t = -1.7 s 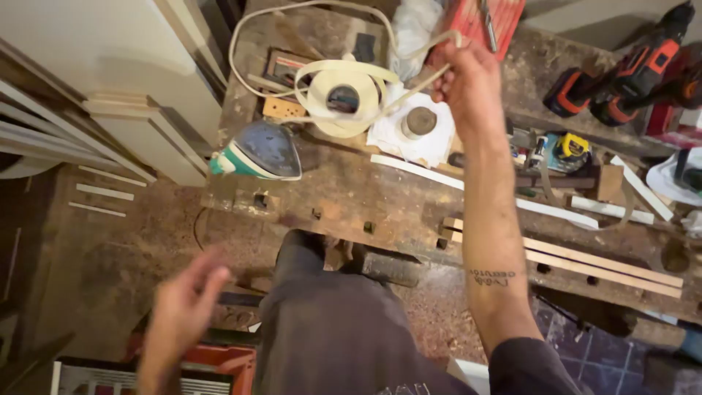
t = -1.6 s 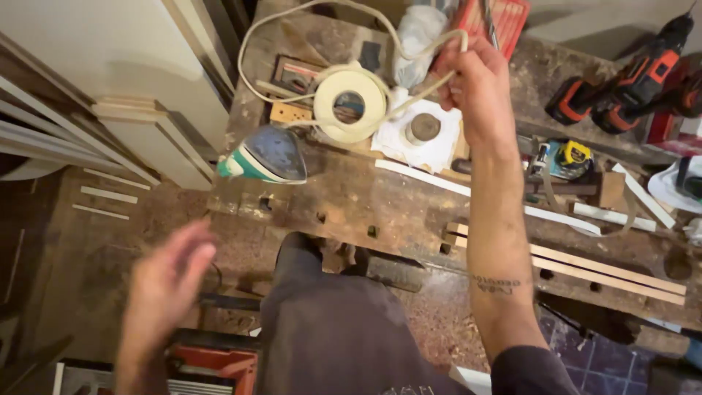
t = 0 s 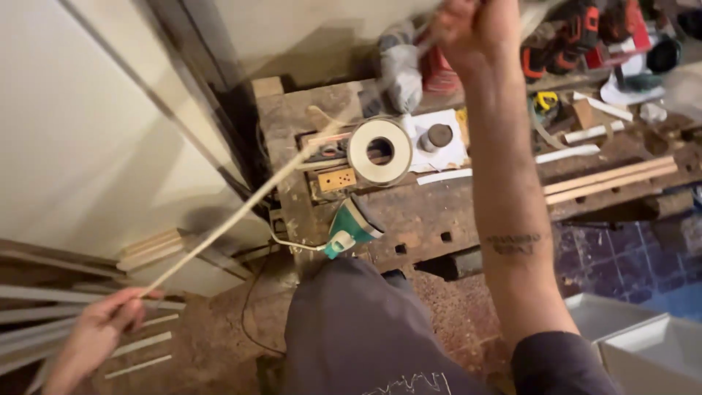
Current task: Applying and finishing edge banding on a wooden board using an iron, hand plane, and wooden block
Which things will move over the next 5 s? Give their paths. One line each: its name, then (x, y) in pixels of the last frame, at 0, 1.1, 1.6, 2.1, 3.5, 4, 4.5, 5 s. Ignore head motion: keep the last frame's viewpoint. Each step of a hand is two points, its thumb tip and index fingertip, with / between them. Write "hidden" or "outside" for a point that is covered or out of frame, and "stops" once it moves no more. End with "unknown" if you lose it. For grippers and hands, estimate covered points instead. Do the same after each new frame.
white power cord with plug: (258, 197) (207, 48) (212, 91) (226, 68) hidden hidden hidden hidden
left hand: (140, 302)/(158, 297) outside outside outside (589, 249)/(594, 207) (610, 208)/(606, 195) unknown
right hand: outside (470, 213)/(458, 200) unknown

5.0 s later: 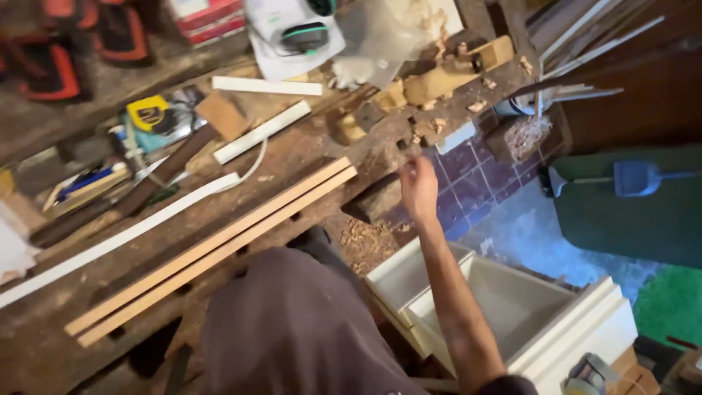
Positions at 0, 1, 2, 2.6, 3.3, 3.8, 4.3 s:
small wooden hand plane: (367, 113) (388, 88) (287, 53) (283, 96) outside outside outside
long wooden hand plane: (458, 72) (458, 72) (483, 10) outside outside stops
right hand: (400, 168)/(404, 157) (427, 97)/(448, 85) (486, 4)/(482, 7) outside (484, 80)/(493, 65) (421, 86)/(420, 73) (433, 75)/(440, 61)

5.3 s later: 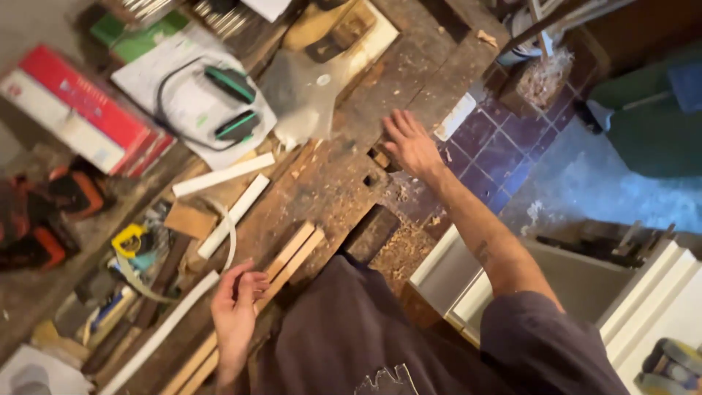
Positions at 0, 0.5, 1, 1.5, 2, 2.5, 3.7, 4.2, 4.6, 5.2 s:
white edge banding strip: (162, 332) (162, 332) (162, 332) (162, 332) (137, 343) outside outside outside outside (237, 354)
long narrow wooden strip: (269, 296) (269, 296) (273, 269) (238, 316) outside stops
long narrow wooden strip: (274, 267) (274, 267) (238, 295) (241, 280) (224, 292) stops
left hand: (245, 273)/(249, 264) (204, 372)/(201, 361) outside outside outside outside outside outside outside outside
right hand: (388, 142)/(387, 118) (395, 227)/(403, 218) (322, 236)/(328, 221) (275, 285)/(278, 270) (179, 319)/(155, 314) outside outside outside outside (242, 343)/(248, 330)

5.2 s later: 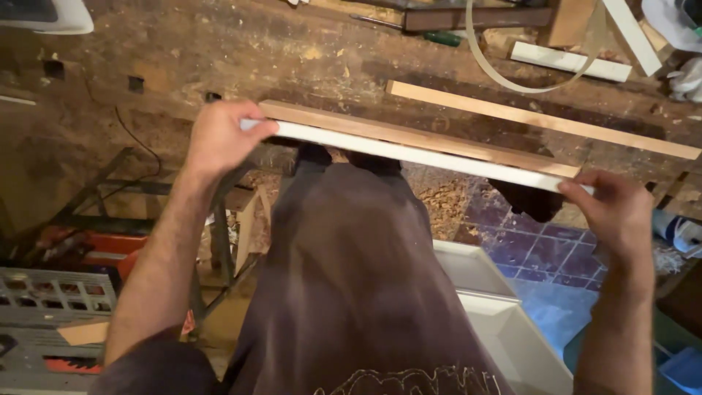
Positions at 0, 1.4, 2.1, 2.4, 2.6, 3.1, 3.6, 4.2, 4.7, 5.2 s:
white edge banding strip: (415, 156) (400, 139) (342, 115) (343, 114) (340, 114) (347, 114) (359, 120) (346, 127) (337, 121) (294, 123)
long narrow wooden strip: (417, 139) (417, 139) (350, 120) (347, 112) (342, 110) (347, 115) (362, 120) stops
left hand: (279, 124)/(273, 121) (262, 107)/(248, 102) (196, 75)/(191, 82) (196, 73)/(182, 77) (193, 70)/(178, 77) (196, 71)/(185, 74) (195, 77)/(185, 85) (190, 86)/(183, 88) (190, 77)/(181, 85) (185, 79)/(182, 84)
right hand: (563, 186)/(572, 183) (584, 171)/(589, 173) (527, 148)/(533, 150) (524, 148)/(528, 147) (523, 150)/(524, 146) (525, 149)/(525, 147) (522, 151)/(522, 150) (515, 146)/(529, 136) (205, 114)/(199, 104) (201, 103)/(189, 101)

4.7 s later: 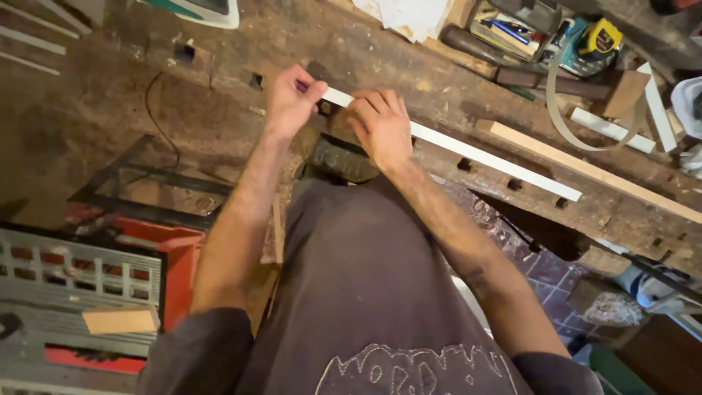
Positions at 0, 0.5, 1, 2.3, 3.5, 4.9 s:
teal and white clothes iron: (197, 11) (197, 11) (197, 11) outside (242, 67) (280, 76)
white power cord with plug: hidden hidden hidden outside outside (162, 10)
white edge banding strip: (450, 144) (429, 139) (426, 137) (390, 136) (455, 136) (488, 150)
left hand: (325, 84)/(317, 90) (320, 85)/(312, 89) (274, 82)/(266, 86) outside (270, 91)/(285, 60) (337, 112)/(352, 81)
right hand: (352, 119)/(354, 109) (344, 108)/(338, 105) (340, 108)/(339, 107) (336, 116)/(329, 107) (350, 104)/(348, 101) (413, 126)/(418, 125)

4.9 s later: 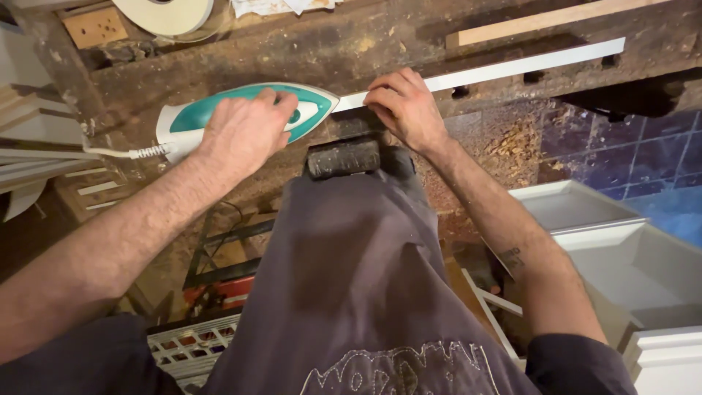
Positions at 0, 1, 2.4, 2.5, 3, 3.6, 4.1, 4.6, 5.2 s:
teal and white clothes iron: (247, 118) (281, 115) (240, 123) (247, 122) (284, 112) (321, 103) (364, 94) (398, 87) (436, 83)
white power cord with plug: (107, 153) (140, 148) (106, 156) (112, 153) (143, 140) (172, 131) (209, 122) (240, 112) (276, 98)
white edge banding strip: (455, 79) (419, 89) (358, 99) (364, 97) (397, 90) (435, 83) (479, 73) (310, 115) (352, 108)
left hand: (286, 138)/(280, 104) (326, 132)/(322, 97) (284, 138)/(278, 113) (291, 136)/(285, 111) (328, 128)/(329, 101) (364, 114)/(369, 95) (405, 105)/(418, 87) (436, 99)/(459, 71) (478, 87)/(502, 59)
right hand: (365, 103)/(369, 99) (433, 94)/(435, 85) (378, 99)/(381, 93) (386, 96)/(389, 91) (420, 92)/(425, 83) (461, 80)/(469, 75) (501, 71)/(509, 66) (515, 70)/(526, 61) (536, 66)/(540, 50)

